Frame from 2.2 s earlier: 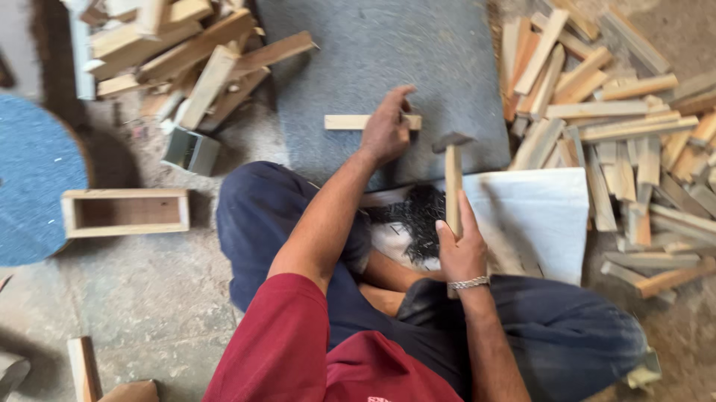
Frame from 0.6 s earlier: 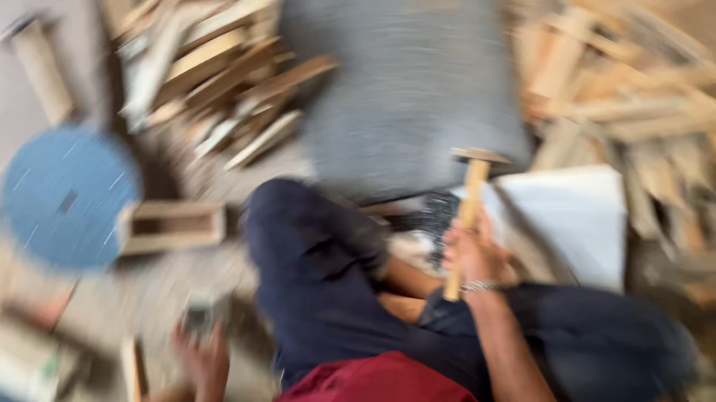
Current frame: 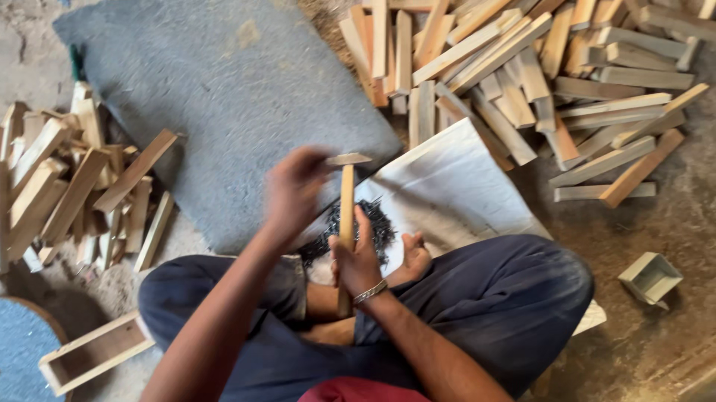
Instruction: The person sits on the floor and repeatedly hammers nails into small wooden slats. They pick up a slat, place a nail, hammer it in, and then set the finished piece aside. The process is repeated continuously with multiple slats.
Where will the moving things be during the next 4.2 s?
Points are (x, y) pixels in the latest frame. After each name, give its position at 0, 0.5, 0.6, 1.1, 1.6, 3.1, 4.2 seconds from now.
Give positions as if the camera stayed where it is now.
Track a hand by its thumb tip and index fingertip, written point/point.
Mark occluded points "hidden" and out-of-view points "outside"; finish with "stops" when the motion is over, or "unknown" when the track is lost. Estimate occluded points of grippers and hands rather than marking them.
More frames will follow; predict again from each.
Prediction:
hammer with wooden handle: (347, 212) (349, 160) (343, 163) (353, 218) (355, 215) (339, 224) (350, 221)
tan wooden slat: (426, 112) (465, 110) (461, 115) (328, 143) (269, 190) (236, 189) (245, 190)
left hand: (321, 175)/(325, 158) (471, 125)/(472, 112) (467, 123)/(463, 117) (311, 161)/(299, 148) (268, 193)/(256, 186) (313, 232)/(307, 228) (278, 168)/(279, 160)
right hand: (332, 237)/(356, 207) (332, 238)/(351, 209) (333, 236)/(356, 206) (339, 241)/(359, 211) (345, 245)/(360, 209) (334, 245)/(346, 211) (355, 234)/(348, 218)

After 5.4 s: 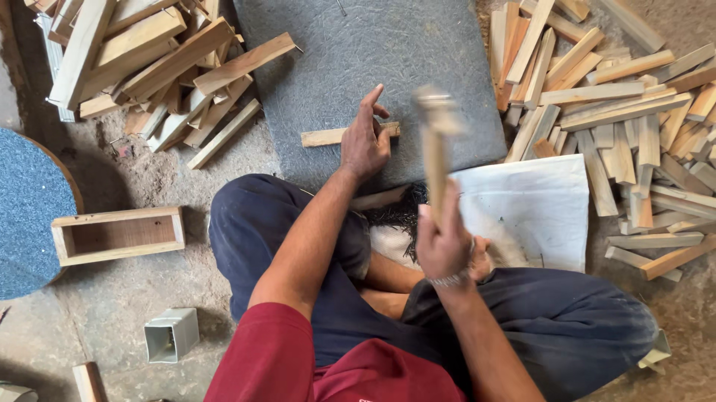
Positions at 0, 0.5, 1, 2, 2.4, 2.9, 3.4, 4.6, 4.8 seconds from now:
hammer with wooden handle: (436, 162) (445, 200) (440, 203) (424, 183) (436, 206) (431, 214) (431, 205) (422, 145) (458, 137)
tan wooden slat: (349, 134) (346, 141) (358, 147) (343, 147) (343, 147) (343, 147) (342, 148) (340, 127) (342, 128)
left hand: (383, 133)/(376, 85) (389, 137)/(386, 128) (343, 141)/(320, 129) (396, 217)/(394, 218) (400, 225)/(396, 222) (371, 161)/(370, 161) (382, 129)/(386, 122) (387, 119)/(372, 69) (376, 122)/(368, 73)
right hand: (421, 204)/(450, 171) (431, 232)/(454, 206) (427, 232)/(442, 209) (416, 211)/(437, 181) (424, 239)/(441, 209) (423, 245)/(438, 216) (422, 235)/(442, 208) (421, 188)/(447, 153) (430, 190)/(463, 157)

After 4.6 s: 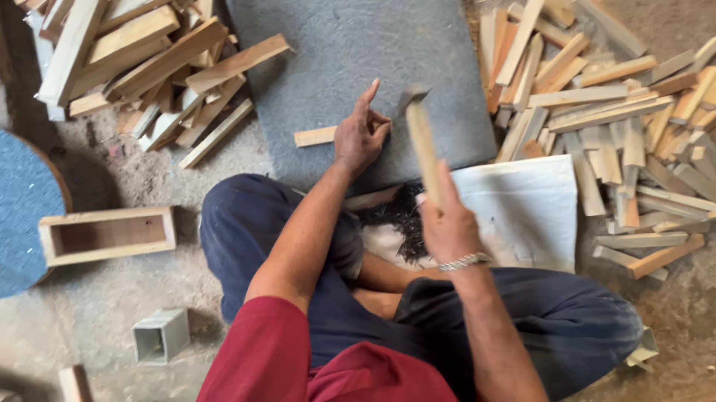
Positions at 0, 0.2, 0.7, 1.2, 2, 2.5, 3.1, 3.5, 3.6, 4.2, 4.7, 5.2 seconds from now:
hammer with wooden handle: (423, 151) (459, 143) (449, 195) (432, 207) (430, 233) (441, 211) (430, 187) (431, 205) (438, 217) (442, 218) (444, 216) (443, 212)
tan wooden slat: (339, 134) (342, 135) (353, 128) (295, 148) (190, 182) stops
cream wooden slat: (520, 41) (520, 41) (520, 41) (520, 41) (518, 51) (375, 149) (343, 158) stops
left hand: (387, 125)/(371, 75) (376, 129)/(367, 79) (377, 127)/(379, 108) (234, 155)/(225, 119) (489, 85)/(477, 78) (337, 153)/(343, 155) (390, 258)/(388, 244) (399, 254)/(395, 251) (401, 255)/(399, 251) (399, 227)/(400, 224) (386, 141)/(387, 133) (382, 138)/(385, 134)
right hand: (422, 194)/(448, 158) (431, 197)/(464, 163) (434, 223)/(449, 199) (420, 226)/(422, 214) (423, 239)/(422, 231) (429, 228)/(426, 220) (414, 224)/(442, 193) (419, 239)/(441, 205) (422, 250)/(443, 216) (423, 249)/(442, 218) (429, 248)/(449, 218) (427, 246)/(448, 216)

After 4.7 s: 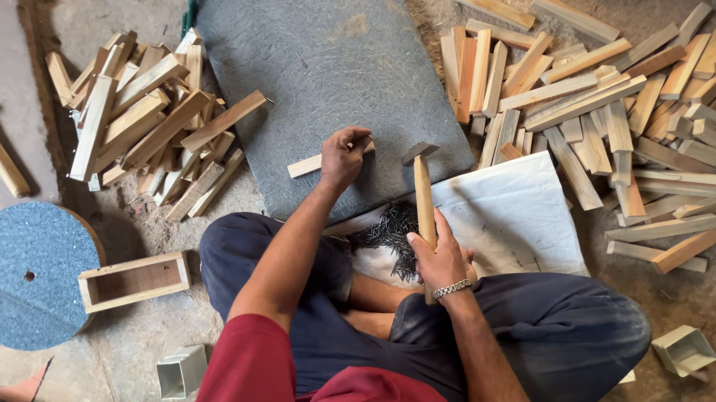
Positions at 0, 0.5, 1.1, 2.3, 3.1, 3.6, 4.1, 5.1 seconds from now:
hammer with wooden handle: (424, 204) (423, 201) (410, 177) (426, 205) (426, 188) (409, 168) (422, 195) (423, 199)
cream wooden slat: (329, 159) (327, 157) (324, 153) (330, 160) (347, 146) (331, 141) (331, 141) (335, 153)
left hand: (367, 139)/(367, 132) (364, 137)/(366, 134) (369, 141)/(362, 118) (370, 144)/(360, 133) (347, 148)/(342, 133) (370, 170)/(366, 164) (399, 232)/(397, 228) (370, 146)/(371, 141)
right hand: (410, 237)/(432, 207) (407, 235)/(430, 206) (403, 219)/(427, 186) (419, 238)/(440, 208) (413, 221)/(435, 193) (404, 201)/(424, 169) (413, 231)/(437, 200) (415, 235)/(437, 202)

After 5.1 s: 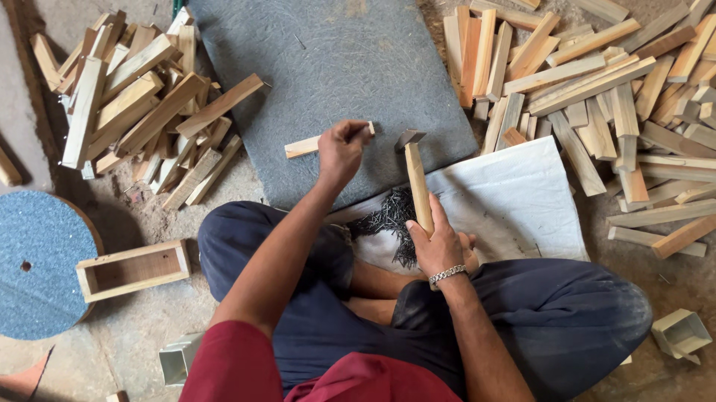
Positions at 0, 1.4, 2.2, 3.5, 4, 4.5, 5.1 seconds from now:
hammer with wooden handle: (418, 188) (387, 135) (413, 168) (417, 223) (412, 204) (414, 205) (416, 164)
cream wooden slat: (327, 140) (325, 127) (328, 120) (185, 183) stops
orange-streaked wooden slat: (514, 137) (514, 137) (514, 137) (525, 122) (345, 134) (345, 145) (334, 132)
left hand: (365, 133)/(367, 128) (370, 117)/(353, 78) (352, 116)/(353, 86) (515, 117)/(514, 111) (307, 146)/(307, 140) (327, 158)/(322, 147) (386, 224)/(385, 216)
right hand: (409, 224)/(433, 191) (384, 179)/(408, 143) (400, 201)/(423, 171) (409, 220)/(411, 209) (402, 220)/(401, 213) (407, 217)/(406, 213) (403, 195)/(430, 161)

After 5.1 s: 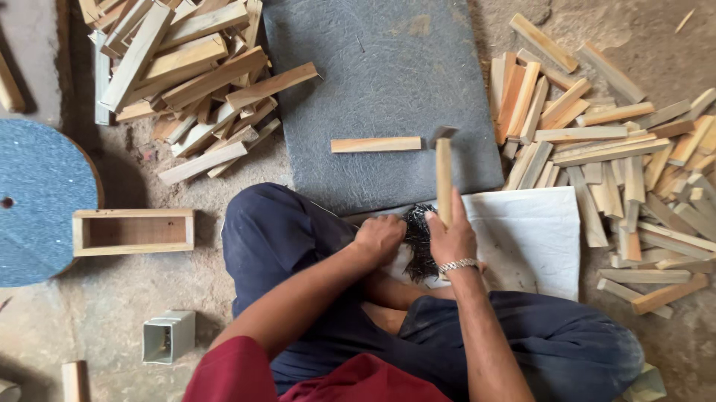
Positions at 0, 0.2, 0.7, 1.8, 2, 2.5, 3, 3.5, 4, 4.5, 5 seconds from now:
hammer with wooden handle: (444, 184) (436, 184) (458, 203) (455, 205) (453, 202) (447, 147) (493, 162) (449, 205) (450, 212) (450, 207) (433, 199)
orange-streaked wooden slat: (376, 144) (376, 144) (376, 144) (372, 137) (368, 135) (359, 132) (358, 135) (361, 146) (373, 123) (363, 149) (363, 149)
left hand: (397, 237)/(397, 229) (398, 232)/(396, 232) (395, 223)/(396, 220) (407, 132)/(414, 126) (407, 130)/(412, 126) (404, 134)/(396, 89) (387, 135)/(386, 88) (391, 148)/(389, 133) (355, 115)/(334, 100) (389, 218)/(381, 201) (391, 230)/(391, 230)
right hand: (428, 212)/(457, 184) (424, 214)/(448, 188) (439, 232)/(454, 209) (439, 230)/(454, 210) (437, 228)/(453, 208) (428, 193)/(458, 165) (443, 194)/(479, 172) (435, 238)/(461, 219) (433, 234)/(451, 216) (431, 228)/(458, 207) (422, 224)/(444, 195)

